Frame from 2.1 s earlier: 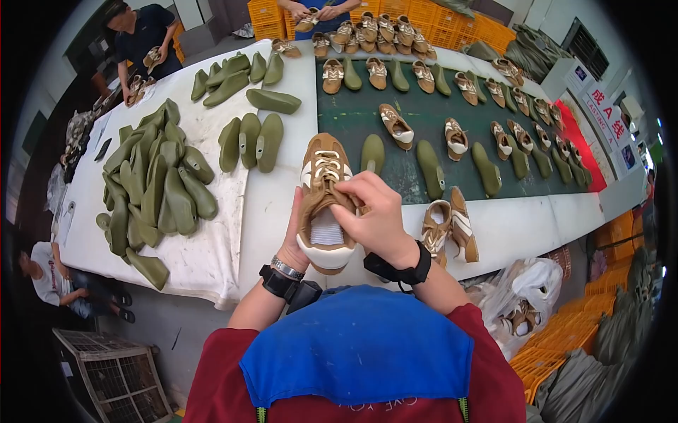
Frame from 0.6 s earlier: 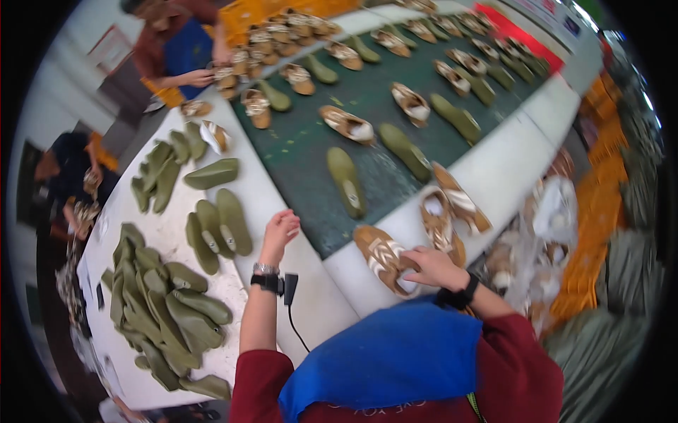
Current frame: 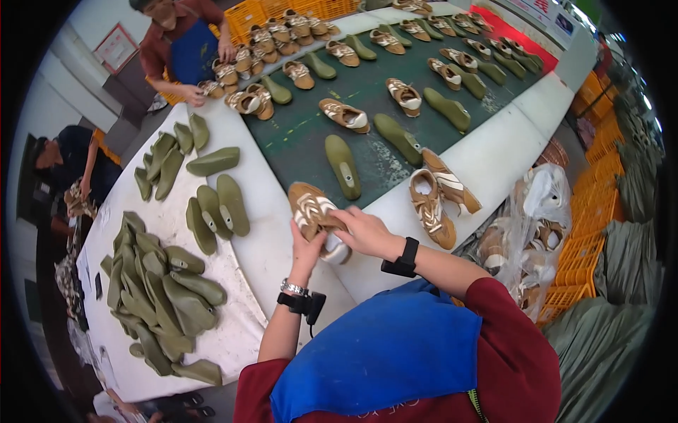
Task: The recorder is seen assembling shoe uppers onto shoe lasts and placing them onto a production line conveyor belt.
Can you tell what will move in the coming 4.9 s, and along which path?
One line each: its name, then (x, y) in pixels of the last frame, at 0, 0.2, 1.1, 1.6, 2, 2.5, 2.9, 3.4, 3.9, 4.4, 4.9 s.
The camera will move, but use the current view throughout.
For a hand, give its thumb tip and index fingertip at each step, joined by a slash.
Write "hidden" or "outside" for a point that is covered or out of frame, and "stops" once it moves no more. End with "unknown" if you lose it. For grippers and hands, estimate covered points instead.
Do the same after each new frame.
brown shoe upper with white stripes: (318, 219) (293, 206) (294, 143) stops
green shoe last: (342, 166) (342, 166) (342, 143) (344, 157) stops
green shoe last: (232, 204) (232, 204) (232, 204) (234, 197) (279, 217) (277, 221) (278, 216) (278, 220) (275, 221) stops
green shoe last: (213, 210) (213, 210) (213, 210) (213, 200) (255, 224) (263, 245) (267, 244) (263, 243) (274, 252) (258, 245) (259, 249)
green shoe last: (199, 225) (199, 225) (199, 225) (199, 225) (199, 225) (199, 224) (218, 281) (185, 186) stops
green shoe last: (214, 161) (214, 161) (214, 161) (214, 161) (214, 161) (214, 161) (214, 161) (213, 158) (212, 160) (191, 145) (228, 273)
left hand: (327, 231)/(299, 213) (302, 228)/(267, 208) (240, 216)/(224, 205) (237, 203)/(222, 207) (281, 243)/(265, 237) (217, 233)/(208, 240) (218, 293)/(215, 295) (214, 170)/(196, 161) (243, 158)/(243, 143) (205, 157)/(185, 142) (274, 289)/(263, 280)
right hand: (346, 233)/(340, 217) (324, 225)/(320, 202) (326, 167)/(325, 152) (359, 177)/(351, 153) (289, 242)/(287, 216) (285, 275)/(273, 250) (284, 265)/(276, 241) (287, 271)/(278, 245) (285, 277)/(277, 253) (285, 272)/(277, 248) (281, 263)/(274, 240)

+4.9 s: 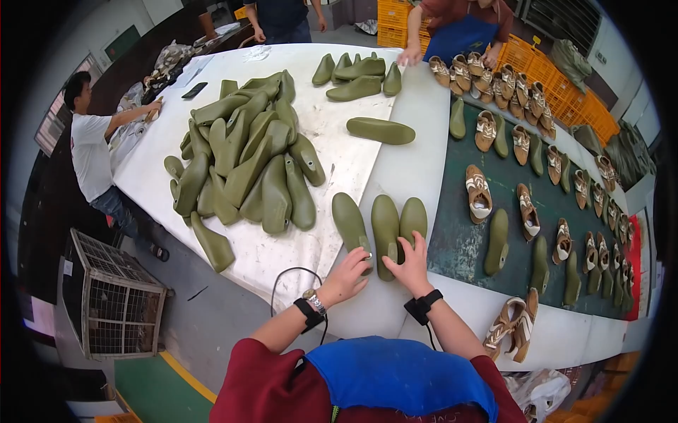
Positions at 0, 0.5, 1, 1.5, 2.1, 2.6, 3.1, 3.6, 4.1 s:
green shoe last: (307, 160) (304, 153) (400, 175) stops
green shoe last: (300, 194) (300, 194) (300, 194) (331, 175) (365, 147) stops
green shoe last: (275, 196) (275, 196) (275, 196) (275, 196) (289, 189) (345, 168) (345, 168) (345, 168) (347, 121)
green shoe last: hidden hidden (261, 189) (261, 189) (261, 189) (274, 185) (306, 182) (321, 160) (322, 118)
left hand: (363, 273)/(366, 260) (324, 170)/(314, 155) (330, 190)/(319, 162) (346, 171)/(346, 161) (294, 227)/(277, 197) (279, 206)/(263, 184) (310, 222)/(290, 192) (361, 205)/(337, 177) (338, 144)/(320, 125)

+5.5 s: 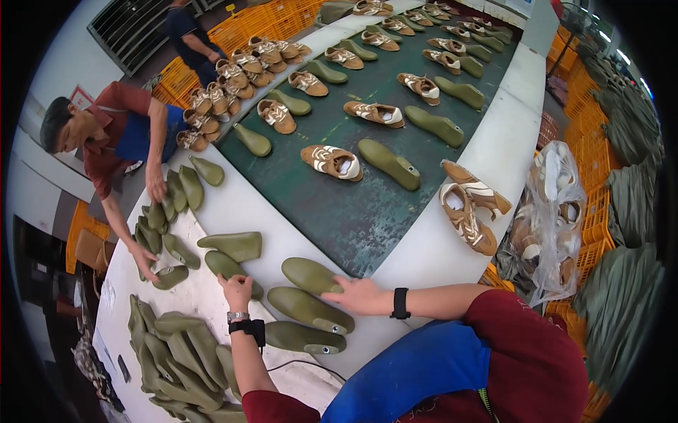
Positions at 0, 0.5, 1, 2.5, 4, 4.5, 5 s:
brown shoe upper with white stripes: (466, 218) (466, 218) (470, 216) (361, 315) (359, 302) stops
brown shoe upper with white stripes: (477, 188) (477, 188) (477, 188) (457, 205) (437, 308) (466, 297) (491, 275)
green shoe last: (312, 277) (341, 217) (370, 211) stops
left hand: (250, 279)/(245, 281) (333, 351)/(317, 338) (426, 293)/(425, 274) (365, 333)/(347, 326) (431, 288)/(425, 279) (430, 286)/(429, 271) (457, 288)/(461, 283)
right hand: (342, 304)/(327, 294) (360, 237)/(348, 220) (478, 241)/(477, 229) (462, 214)/(458, 205) (447, 277)/(436, 278) (461, 265)/(456, 263) (472, 249)/(477, 239)

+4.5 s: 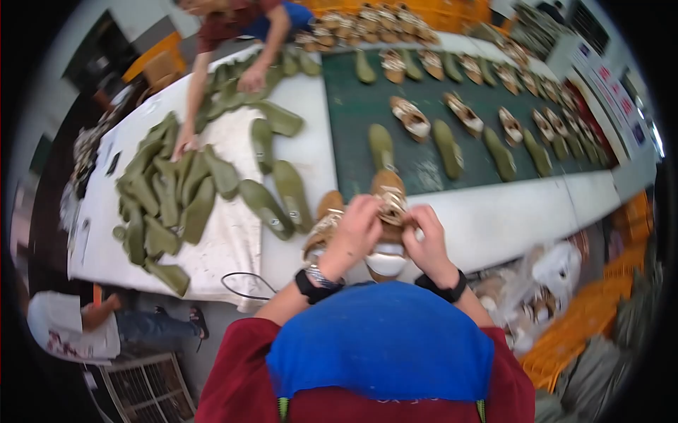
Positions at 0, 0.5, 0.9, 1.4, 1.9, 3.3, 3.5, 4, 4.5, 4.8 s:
brown shoe upper with white stripes: (324, 224) (324, 224) (324, 224) (330, 236) (330, 228) hidden hidden hidden hidden (340, 226)
brown shoe upper with white stripes: (388, 222) (403, 210) (371, 217) (367, 135) (399, 126) stops
brown shoe upper with white stripes: hidden hidden hidden hidden hidden hidden hidden hidden outside (541, 383)
brown shoe upper with white stripes: hidden hidden hidden hidden hidden hidden hidden hidden outside (480, 398)
brown shoe upper with white stripes: hidden hidden hidden hidden hidden hidden hidden hidden outside (497, 417)
left hand: (375, 220)/(383, 206) (392, 236)/(398, 235) (366, 216)/(369, 210) (331, 258)/(327, 235) (336, 247)/(338, 217) outside outside outside (570, 411)/(588, 390) (531, 376)/(536, 358)
right hand: (410, 230)/(407, 221) (427, 225)/(434, 213) (379, 252)/(380, 241) (370, 156)/(366, 146) (447, 229)/(443, 220) unknown

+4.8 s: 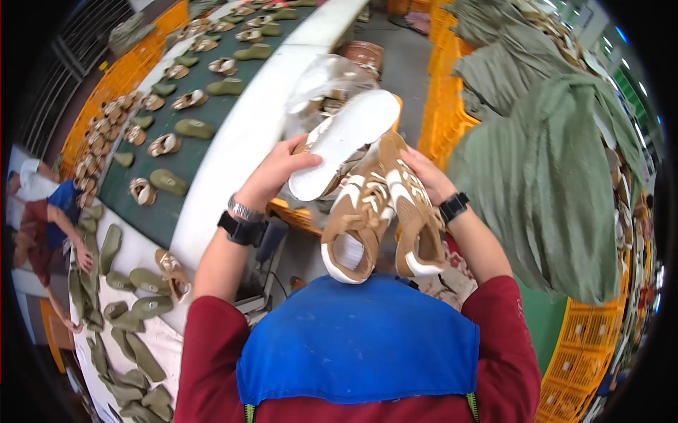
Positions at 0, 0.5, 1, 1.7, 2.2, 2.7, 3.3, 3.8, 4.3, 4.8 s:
brown shoe upper with white stripes: (342, 143) (179, 189) (185, 229) hidden hidden (161, 263) (175, 276) (165, 326) stops
brown shoe upper with white stripes: (357, 222) (250, 237) (192, 218) (139, 215) (142, 237) (132, 271) (148, 344) (161, 356) (148, 354) hidden
brown shoe upper with white stripes: (411, 206) (304, 216) (230, 191) (200, 161) (183, 227) (196, 213) (203, 194) stops
left hand: (316, 157)/(321, 144) (183, 215)/(174, 195) (195, 230)/(192, 224) (157, 231)/(160, 226) (162, 256)/(159, 249) (164, 271)/(151, 269) (164, 357)/(164, 354) (164, 369)/(170, 373) (162, 371)/(169, 368) (150, 236)/(133, 231)
right hand: (397, 151)/(383, 148) (281, 166)/(273, 174) (213, 158)/(212, 170) (195, 139)/(187, 153) (158, 217)/(162, 223) (212, 219)/(204, 224) (188, 279)/(187, 267) (171, 317)/(161, 306) (187, 308)/(176, 302) (394, 113)/(390, 97)

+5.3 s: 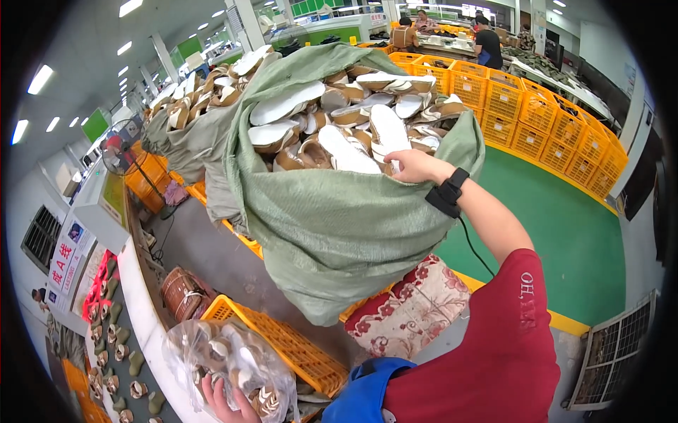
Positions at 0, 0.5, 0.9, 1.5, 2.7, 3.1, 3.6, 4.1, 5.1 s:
brown shoe upper with white stripes: hidden hidden hidden hidden (171, 391) outside outside outside outside
brown shoe upper with white stripes: hidden hidden hidden hidden (196, 404) outside outside outside outside
left hand: (233, 388)/(217, 379) (231, 375)/(220, 366) (220, 396)/(209, 388) (226, 403)/(215, 398) (222, 422)/(206, 380) outside outside outside outside
right hand: (391, 177)/(390, 159) (383, 103)/(389, 103) (365, 106)/(354, 78) (349, 88)/(337, 80) (262, 389)/(233, 398) outside outside outside outside

